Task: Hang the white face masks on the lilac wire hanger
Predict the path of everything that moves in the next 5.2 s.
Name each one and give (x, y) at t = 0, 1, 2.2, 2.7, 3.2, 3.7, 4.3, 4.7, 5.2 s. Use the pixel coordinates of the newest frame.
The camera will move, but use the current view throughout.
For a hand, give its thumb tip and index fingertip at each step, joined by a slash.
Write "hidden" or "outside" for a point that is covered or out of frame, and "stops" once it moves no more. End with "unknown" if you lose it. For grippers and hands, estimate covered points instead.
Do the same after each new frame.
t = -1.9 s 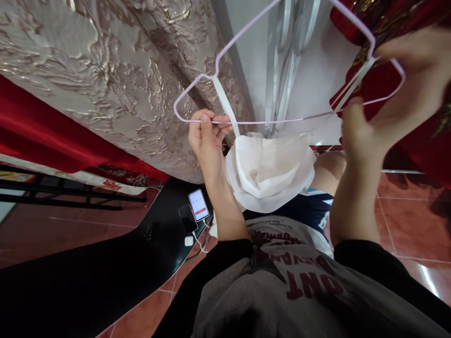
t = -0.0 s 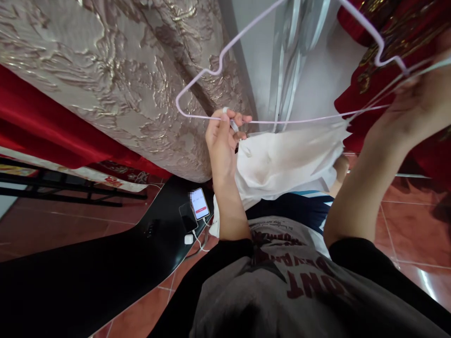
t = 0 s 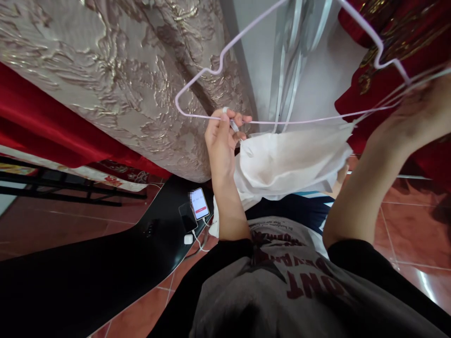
lilac wire hanger: (297, 66) (303, 66) (309, 69) (295, 67) (306, 65) (293, 66) (291, 64) (301, 67) (300, 65)
white face masks with straps: (290, 163) (259, 169) (297, 167) (274, 172) (273, 170) (268, 169) (278, 169) (283, 164) (275, 173)
left hand: (227, 104)/(234, 119) (202, 87)/(198, 78) (218, 103)/(226, 122) (222, 107)/(231, 122) (169, 102)/(200, 97) (224, 113)/(235, 119) (220, 104)/(232, 121) (223, 106)/(235, 123) (227, 106)/(239, 122)
right hand: (421, 58)/(413, 29) (291, 137)/(292, 120) (373, 81)/(376, 75) (279, 134)/(274, 121) (285, 133)/(278, 122) (280, 143)/(279, 119) (338, 113)/(332, 107) (434, 59)/(430, 35) (284, 138)/(286, 128)

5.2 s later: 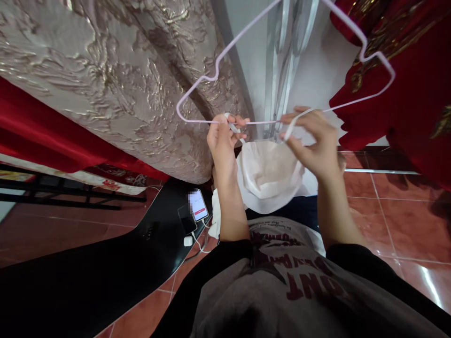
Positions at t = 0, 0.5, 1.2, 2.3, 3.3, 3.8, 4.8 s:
lilac wire hanger: (290, 64) (300, 63) (302, 65) (296, 62) (287, 63) (274, 61) (274, 63)
white face masks with straps: (270, 173) (252, 170) (267, 174) (272, 167) (253, 166) (275, 173) (286, 168)
left hand: (219, 106)/(233, 122) (170, 126)/(167, 120) (188, 95)/(209, 119) (221, 109)/(230, 123) (183, 119)/(181, 114) (229, 107)/(236, 121) (230, 108)/(234, 120)
right hand: (277, 137)/(280, 127) (285, 136)/(283, 137) (287, 136)/(284, 130) (315, 111)/(309, 89) (270, 136)/(262, 120) (344, 118)/(344, 108) (414, 97)/(399, 56)

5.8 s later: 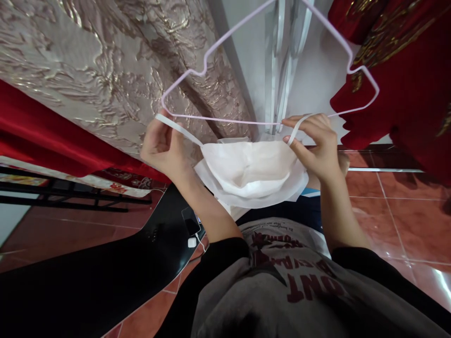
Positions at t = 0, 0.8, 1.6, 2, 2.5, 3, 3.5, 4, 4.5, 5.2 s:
lilac wire hanger: (278, 66) (283, 66) (289, 67) (285, 65) (281, 67) (277, 68) (280, 65) (287, 65) (289, 69) (279, 67)
white face masks with straps: (250, 171) (267, 169) (277, 170) (273, 169) (266, 170) (257, 168) (274, 167) (270, 170) (292, 169) (267, 172)
left hand: (179, 123)/(161, 113) (205, 107)/(205, 113) (215, 113)/(222, 125) (217, 112)/(226, 125) (190, 107)/(206, 105) (202, 114)/(213, 116) (216, 111)/(225, 122) (213, 113)/(222, 124) (213, 113)/(220, 126) (219, 119)/(224, 123)
right hand: (282, 139)/(280, 126) (284, 137)/(282, 126) (348, 80)/(355, 68) (284, 131)/(278, 118) (272, 138)/(265, 123) (266, 145)/(260, 123) (312, 127)/(315, 122) (324, 98)/(322, 93) (418, 84)/(417, 65) (286, 131)/(276, 126)

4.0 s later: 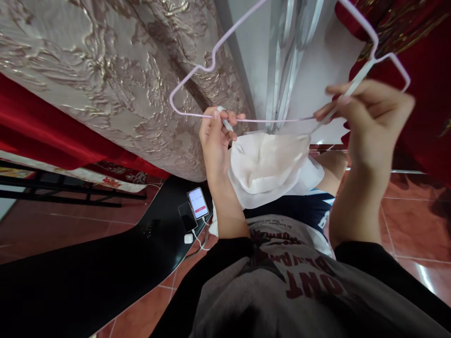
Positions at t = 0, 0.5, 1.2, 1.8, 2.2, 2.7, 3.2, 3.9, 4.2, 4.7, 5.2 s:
lilac wire hanger: (293, 58) (295, 62) (285, 59) (292, 58) (296, 54) (291, 56) (293, 59) (293, 56) (289, 57) (294, 55) (278, 57)
white face masks with straps: (272, 167) (294, 167) (268, 169) (260, 161) (271, 167) (276, 164) (280, 167) (268, 162) (269, 167) (256, 162) (262, 168)
left hand: (214, 106)/(223, 119) (214, 106)/(221, 121) (220, 112)/(225, 117) (193, 73)/(186, 60) (185, 74)/(197, 82) (209, 107)/(214, 113) (202, 102)/(210, 116) (227, 119)/(232, 123) (207, 105)/(225, 104) (198, 112)/(186, 97) (203, 113)/(210, 105)
right hand: (331, 94)/(329, 89) (428, 82)/(428, 63) (288, 128)/(278, 122) (313, 115)/(295, 93) (314, 116)/(294, 104) (358, 110)/(365, 95) unknown

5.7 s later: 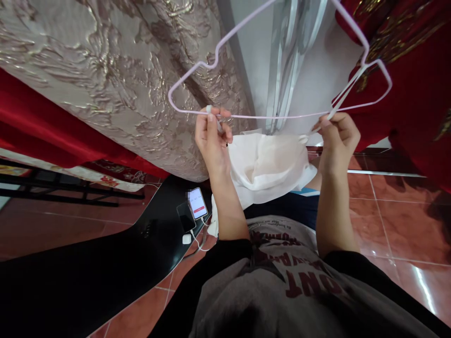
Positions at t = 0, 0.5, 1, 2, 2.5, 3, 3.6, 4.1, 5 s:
lilac wire hanger: (288, 59) (293, 60) (295, 60) (287, 65) (288, 63) (284, 60) (285, 60) (294, 61) (276, 57)
white face masks with straps: (269, 166) (283, 161) (289, 168) (256, 167) (265, 167) (284, 163) (274, 165) (272, 164) (271, 171)
left hand: (205, 105)/(217, 115) (211, 107)/(217, 117) (217, 111)/(221, 117) (193, 80)/(190, 72) (186, 75)/(182, 75) (202, 104)/(214, 113) (212, 107)/(221, 114) (144, 73)/(181, 63) (226, 104)/(224, 115)
right hand: (321, 125)/(316, 121) (414, 81)/outside outside (289, 134)/(290, 120) (286, 136)/(287, 122) (375, 113)/(409, 83) (284, 130)/(281, 118) (289, 126)/(280, 122) (318, 131)/(312, 135)

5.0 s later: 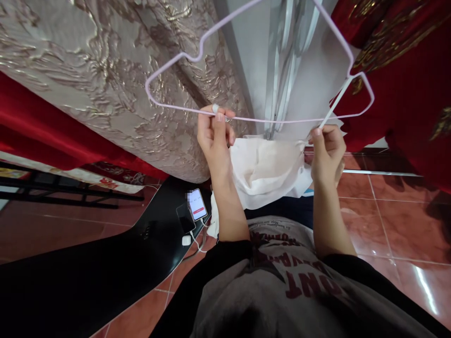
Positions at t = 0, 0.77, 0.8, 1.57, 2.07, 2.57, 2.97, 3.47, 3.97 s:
lilac wire hanger: (273, 60) (276, 62) (277, 61) (278, 63) (286, 64) (287, 64) (291, 64) stops
white face masks with straps: (270, 172) (271, 169) (272, 168) (262, 167) (254, 165) (266, 166) (283, 166) (273, 170) (266, 168)
left hand: (224, 106)/(223, 117) (221, 109)/(225, 117) (221, 108)/(225, 116) (214, 120)/(213, 118) (197, 83)/(186, 73) unknown
right hand: (316, 132)/(310, 136) (344, 102)/(350, 87) (354, 91)/(365, 71) (282, 132)/(286, 122) (283, 135)/(289, 123) (284, 135)/(288, 125) (373, 110)/(397, 93) (354, 81)/(365, 56) (281, 132)/(272, 126)

